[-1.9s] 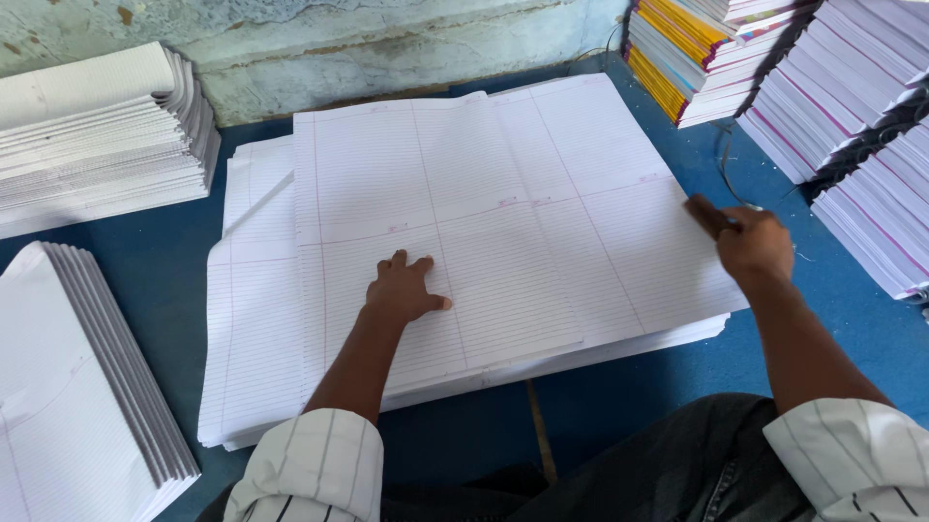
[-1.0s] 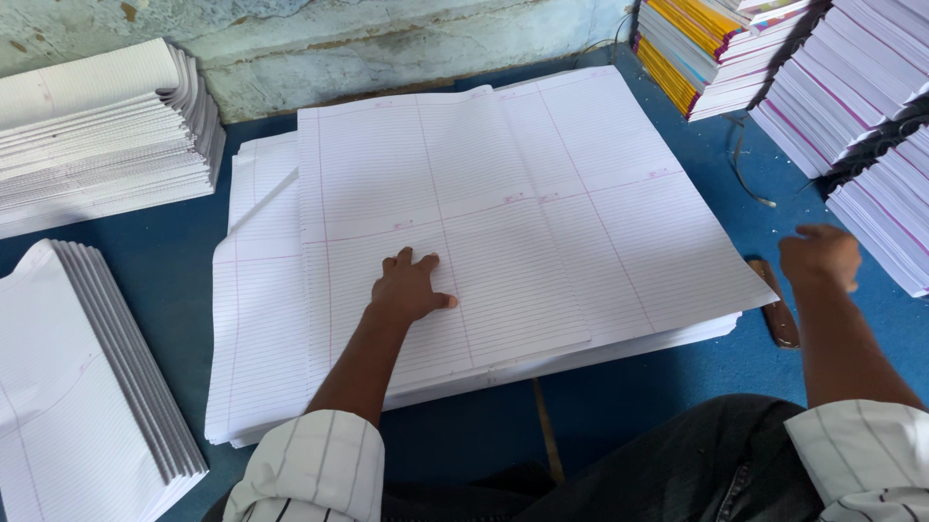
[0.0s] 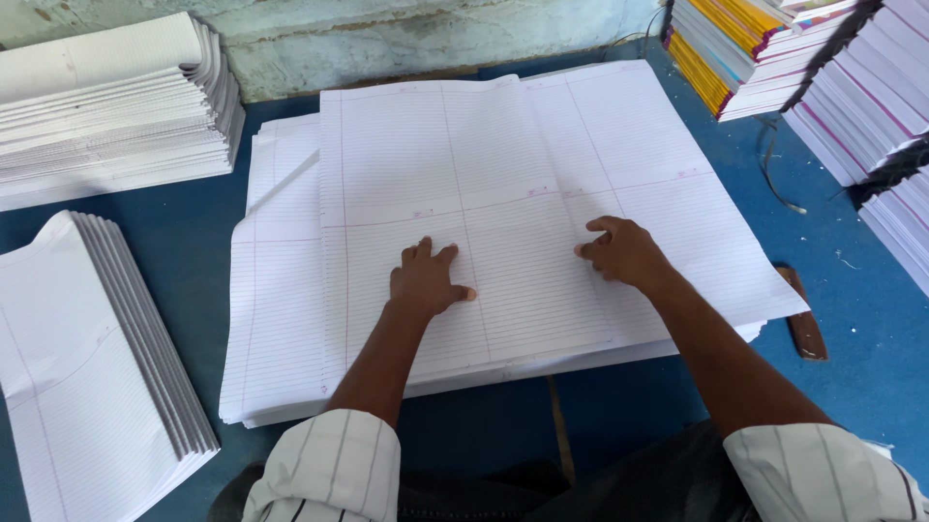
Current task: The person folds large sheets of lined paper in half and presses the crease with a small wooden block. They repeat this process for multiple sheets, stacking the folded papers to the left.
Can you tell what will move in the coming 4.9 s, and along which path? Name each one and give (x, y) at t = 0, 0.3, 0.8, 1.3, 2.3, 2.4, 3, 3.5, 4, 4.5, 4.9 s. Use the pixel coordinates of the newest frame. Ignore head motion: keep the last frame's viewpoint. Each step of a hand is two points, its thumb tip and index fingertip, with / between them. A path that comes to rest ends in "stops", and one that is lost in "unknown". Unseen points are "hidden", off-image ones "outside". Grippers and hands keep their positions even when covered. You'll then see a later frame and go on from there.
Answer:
bunch of large lined paper sheets: (463, 220) (461, 217) (458, 218) (458, 218) (549, 209) (556, 209) (550, 213) (523, 213) (510, 217) (498, 215) (500, 213)
left hand: (475, 298)/(450, 247) (465, 293)/(441, 256) (352, 274)/(326, 264) (328, 280)/(314, 270) (423, 263)/(417, 253) (432, 262)/(425, 252) (444, 263)/(434, 252) (440, 268)/(449, 252) (469, 245)/(453, 264) (462, 250)/(455, 264) (459, 251)/(454, 258)
right hand: (577, 251)/(592, 228) (566, 255)/(580, 234) (562, 248)/(576, 237) (561, 241)/(575, 228) (652, 202)/(657, 200) (656, 201)/(661, 199) (592, 206)/(601, 206) (529, 237)/(540, 235) (487, 267)/(498, 267) (458, 262)/(474, 273) (511, 236)/(520, 234)

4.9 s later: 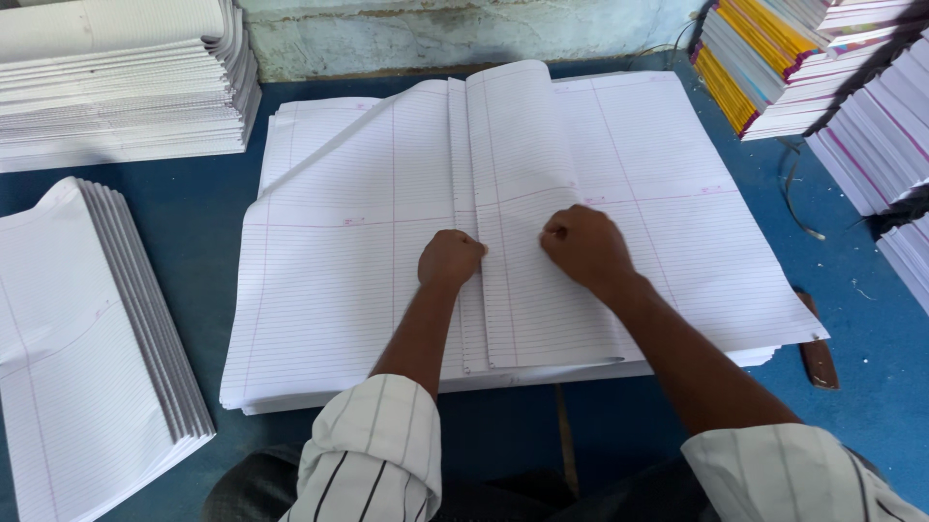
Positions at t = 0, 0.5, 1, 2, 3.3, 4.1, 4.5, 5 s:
left hand: (486, 248)/(479, 255) (480, 248)/(471, 256) (477, 255)/(455, 258) (466, 258)/(454, 251) (454, 249)/(456, 227) (483, 260)/(468, 241) (496, 270)/(471, 235) (496, 273)/(486, 210)
right hand: (543, 237)/(551, 235) (564, 233)/(580, 202) (557, 234)/(572, 200) (543, 240)/(557, 204) (539, 246)/(552, 210) (538, 246)/(552, 209) (590, 216)/(605, 198) (715, 230)/(726, 218)

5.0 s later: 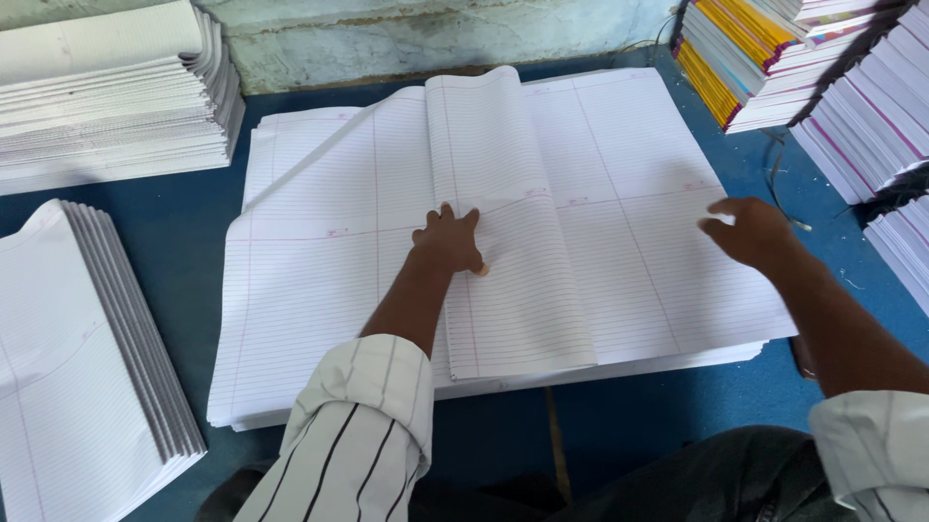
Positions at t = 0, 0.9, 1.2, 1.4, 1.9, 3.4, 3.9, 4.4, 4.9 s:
small brown wooden block: (801, 352) (804, 333) (812, 321) (821, 281) (684, 188) (547, 226) (531, 180) (514, 136) (504, 107)
right hand: (700, 225)/(712, 212) (795, 334)/(821, 327) (802, 323)/(819, 319) (814, 285)/(836, 286) (699, 201)/(687, 173) (569, 242)/(558, 218) (557, 203)/(548, 179) (545, 165)/(537, 143) (536, 142)/(531, 120)

